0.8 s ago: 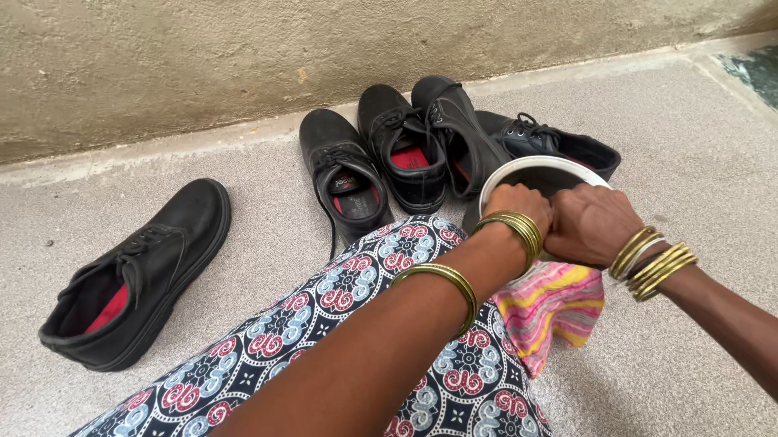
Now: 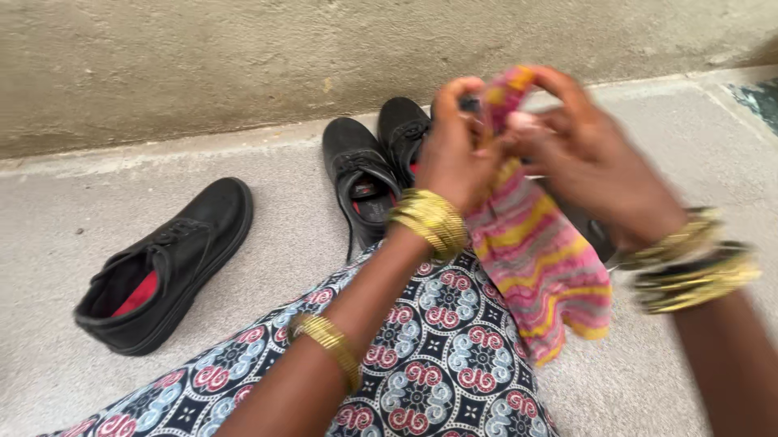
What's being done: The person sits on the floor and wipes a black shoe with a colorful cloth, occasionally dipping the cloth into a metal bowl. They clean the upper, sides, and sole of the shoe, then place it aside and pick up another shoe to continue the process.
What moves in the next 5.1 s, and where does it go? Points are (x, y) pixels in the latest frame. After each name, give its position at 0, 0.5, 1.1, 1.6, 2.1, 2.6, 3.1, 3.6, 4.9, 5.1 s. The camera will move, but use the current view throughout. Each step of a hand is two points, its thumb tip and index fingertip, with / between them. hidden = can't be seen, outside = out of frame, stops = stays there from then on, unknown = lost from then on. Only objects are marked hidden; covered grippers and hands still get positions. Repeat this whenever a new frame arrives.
pink and yellow striped cloth: (532, 243) (407, 221) (380, 216) (395, 152) (444, 264) (444, 251) (460, 245) (364, 224) (371, 221) (370, 221)
black lace-up shoe with red insole: (168, 265) (168, 265) (168, 265) (168, 265) (168, 265) (168, 265) (142, 244) (131, 237) (164, 241) (159, 240)
left hand: (515, 136)/(469, 93) (178, 189)/(169, 179) (175, 217)/(193, 229) (167, 199)/(186, 191) (198, 224)/(168, 187) (154, 218)/(150, 206) (203, 265)/(187, 244) (199, 272)/(181, 260) (186, 221)/(182, 237) (200, 238)/(193, 251)
right hand: (520, 132)/(530, 75) (227, 200)/(219, 186) (259, 168)/(230, 155) (377, 51)/(353, 66) (205, 214)/(214, 213) (253, 207)/(256, 218) (325, 172)/(336, 159) (230, 246)/(184, 223) (285, 204)/(272, 186) (284, 206)/(270, 189)

